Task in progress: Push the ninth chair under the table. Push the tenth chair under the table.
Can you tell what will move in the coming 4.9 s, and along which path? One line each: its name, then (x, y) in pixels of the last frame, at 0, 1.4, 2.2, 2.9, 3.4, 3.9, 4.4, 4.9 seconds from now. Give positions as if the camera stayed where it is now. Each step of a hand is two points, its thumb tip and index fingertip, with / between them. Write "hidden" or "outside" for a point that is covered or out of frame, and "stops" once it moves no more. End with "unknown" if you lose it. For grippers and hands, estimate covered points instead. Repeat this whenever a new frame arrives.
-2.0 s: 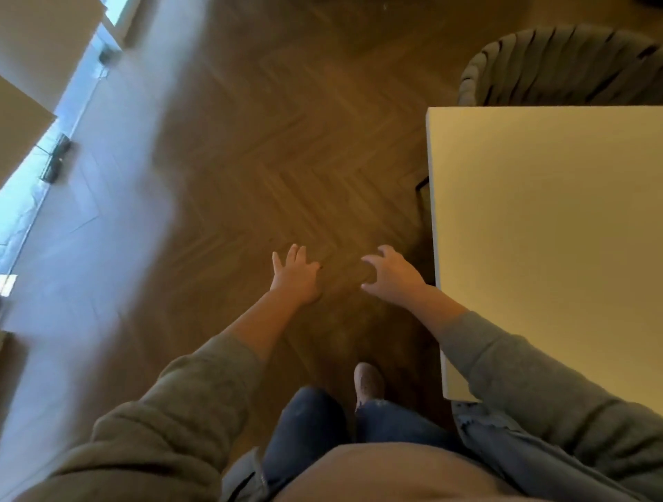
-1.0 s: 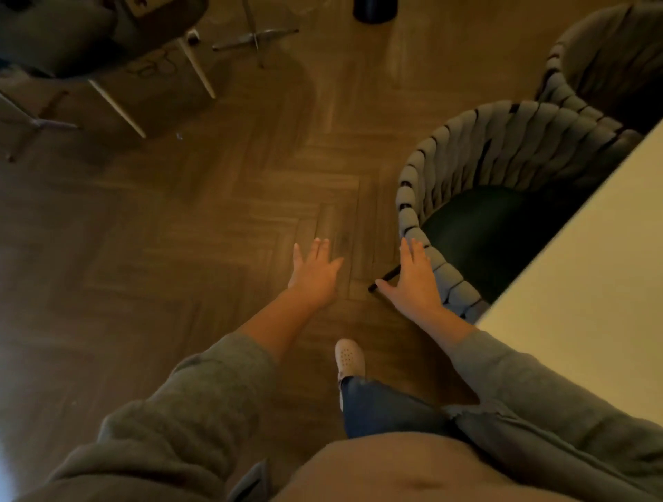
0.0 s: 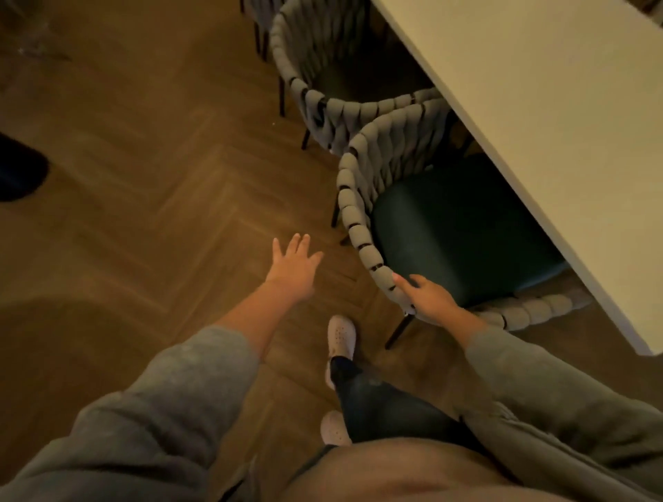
woven chair with green seat: (456, 223) (436, 243) (442, 269) (450, 275) (466, 286) (477, 312) stops
left hand: (310, 281)/(320, 246) (348, 188)/(361, 196) (344, 216)/(356, 223) (364, 211)/(379, 219) (350, 202)/(385, 197) (279, 88)/(306, 67) (283, 46)/(299, 54) (280, 46)/(291, 52)
right hand: (391, 273)/(409, 278) (382, 274)/(383, 270) (381, 308)/(381, 301) (400, 299)/(402, 294) (363, 262)/(401, 248) (310, 121)/(341, 101) (296, 96)/(316, 83) (297, 87)/(307, 88)

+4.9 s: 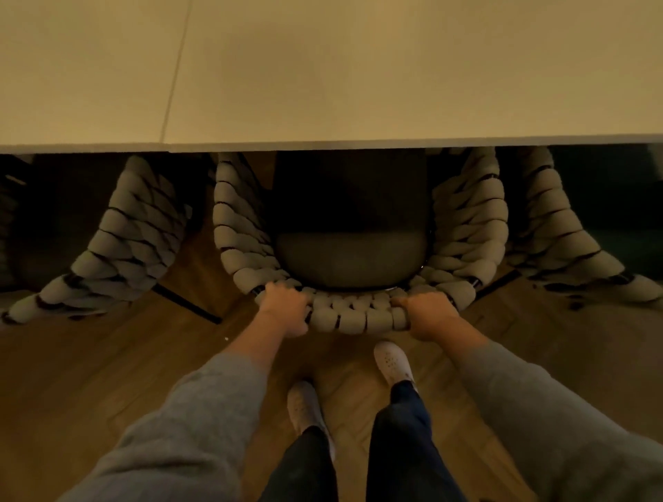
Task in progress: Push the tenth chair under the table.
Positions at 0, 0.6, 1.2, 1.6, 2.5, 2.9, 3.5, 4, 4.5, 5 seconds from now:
woven chair with gray seat: (354, 238) (335, 244) (347, 242) (359, 245) (391, 229) stops
woven chair with gray seat: (83, 236) (83, 236) (83, 236) (83, 236) (83, 236) (83, 236) (95, 239) (123, 244) (151, 246) (162, 243)
left hand: (303, 319)/(303, 303) (268, 335)/(280, 314) (272, 310)/(280, 296) (273, 307)/(283, 294) (132, 336)/(126, 288) outside outside outside outside outside
right hand: (402, 321)/(393, 304) (377, 326)/(365, 311) (380, 308)/(371, 297) (379, 309)/(371, 304) (194, 321)/(189, 270) (54, 350)/(48, 301) (23, 310)/(24, 285) (36, 323)/(49, 312) (52, 322)/(57, 309) (62, 299)/(67, 286)

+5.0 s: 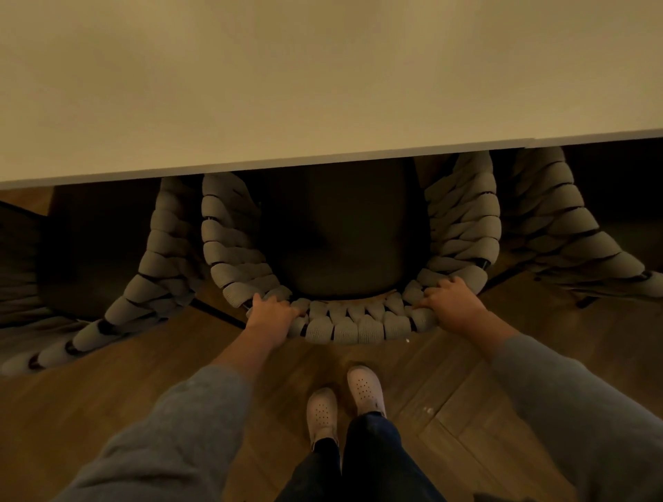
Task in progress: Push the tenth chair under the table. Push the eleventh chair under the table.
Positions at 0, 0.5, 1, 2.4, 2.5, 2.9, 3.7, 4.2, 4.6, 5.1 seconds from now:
woven chair with gray seat: (350, 246) (375, 237) (397, 230) stops
woven chair with gray seat: (98, 269) (98, 269) (98, 269) (33, 296) (28, 292) (36, 275) (4, 268) stops
left hand: (287, 326)/(302, 306) (259, 336)/(269, 290) (34, 388)/(23, 330) outside outside outside outside outside outside outside
right hand: (433, 310)/(413, 297) (329, 347)/(318, 289) (118, 367)/(105, 315) (32, 392)/(38, 381) (28, 386)/(34, 376) (37, 355)/(43, 348) outside outside outside outside

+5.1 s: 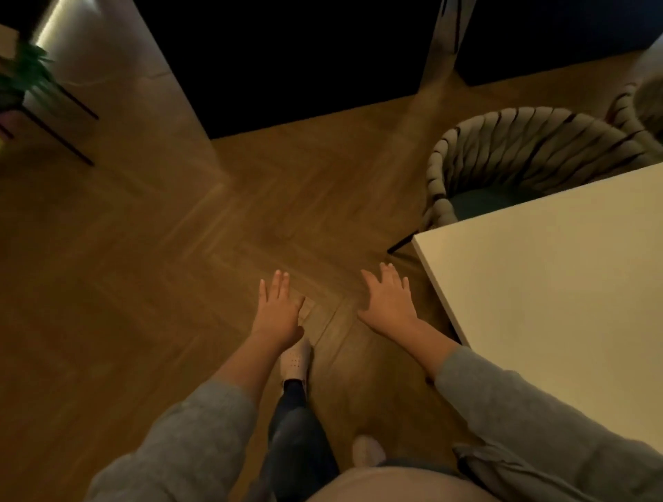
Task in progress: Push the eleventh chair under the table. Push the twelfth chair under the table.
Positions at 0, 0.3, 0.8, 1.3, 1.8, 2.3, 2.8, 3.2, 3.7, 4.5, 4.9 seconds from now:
woven chair with green seat: (523, 171) (523, 171) (523, 171) (523, 171) (513, 195) (494, 207) (466, 220) (466, 235) (463, 254) (447, 274) (447, 274)
woven chair with green seat: (640, 114) (640, 114) (640, 114) (640, 114) (640, 114) (640, 114) (640, 114) (640, 114) (640, 114) (640, 114) outside
left hand: (304, 322)/(303, 290) (297, 203)/(304, 182) (394, 112)/(423, 101) (497, 96)/(525, 106) (545, 114)/(548, 133) (533, 119)/(529, 135) (503, 116)/(499, 131) (516, 122)/(509, 140) (519, 125)/(518, 144) outside outside
right hand: (358, 305)/(364, 263) (355, 216)/(373, 187) (428, 142)/(472, 139) (479, 103)/(510, 134) (475, 106)/(490, 140) (457, 127)/(466, 138) (431, 131)/(439, 140) (437, 138)/(447, 147) (442, 138)/(455, 150) (611, 71)/(647, 77) (628, 88)/(643, 100)

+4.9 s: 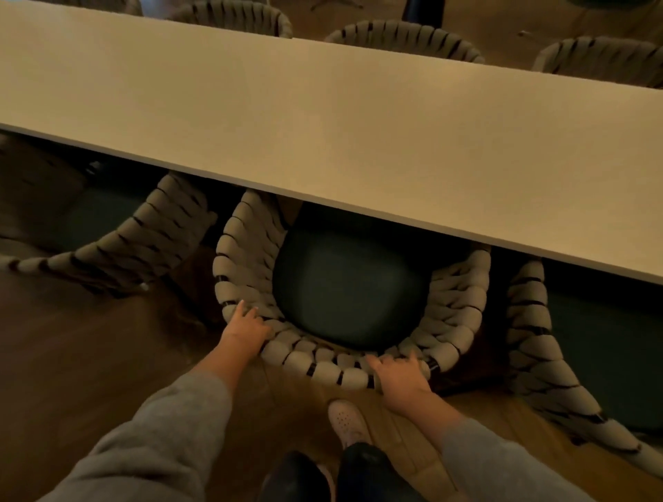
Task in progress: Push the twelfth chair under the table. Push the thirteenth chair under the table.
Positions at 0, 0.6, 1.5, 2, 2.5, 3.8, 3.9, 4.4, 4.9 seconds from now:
woven chair with green seat: (350, 288) (336, 292) (337, 291) (343, 287) (350, 286) (301, 271) stops
woven chair with green seat: (98, 217) (98, 217) (98, 217) (98, 217) (98, 217) (103, 212) (109, 214) (122, 228) (138, 232)
left hand: (256, 340)/(272, 322) (238, 354)/(253, 341) (240, 341)/(269, 331) (241, 341)/(272, 329) (231, 340)/(256, 305) outside outside outside outside/(3, 240)
right hand: (382, 384)/(370, 354) (359, 399)/(357, 388) (363, 377)/(355, 366) (363, 375)/(355, 368) (325, 390)/(340, 343) (47, 275)/(55, 249) (55, 269)/(64, 257) (45, 284)/(57, 275) (58, 277)/(64, 270)

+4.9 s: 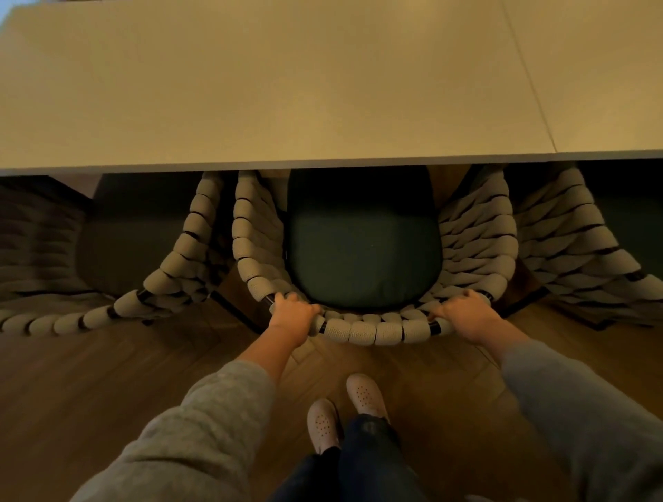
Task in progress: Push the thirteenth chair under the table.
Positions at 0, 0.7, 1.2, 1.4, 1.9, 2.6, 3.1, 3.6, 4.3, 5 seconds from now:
woven chair with green seat: (368, 254) (365, 252) (389, 242) stops
woven chair with gray seat: (114, 250) (114, 250) (114, 250) (114, 250) (114, 250) (97, 247) (82, 256) (67, 261) (68, 253) (72, 253)
left hand: (309, 324)/(317, 306) (305, 320)/(310, 303) (279, 326)/(300, 293) (197, 342)/(205, 305) (4, 352)/(14, 302) (2, 311)/(23, 304) outside/(2, 331) outside outside outside/(4, 320)
right hand: (449, 325)/(429, 317) (441, 320)/(424, 311) (355, 340)/(360, 285) (238, 327)/(249, 271) (101, 332)/(97, 280) (104, 319)/(112, 307) (91, 340)/(102, 328) (79, 344)/(87, 333) (80, 325)/(87, 317) (82, 328)/(87, 319)

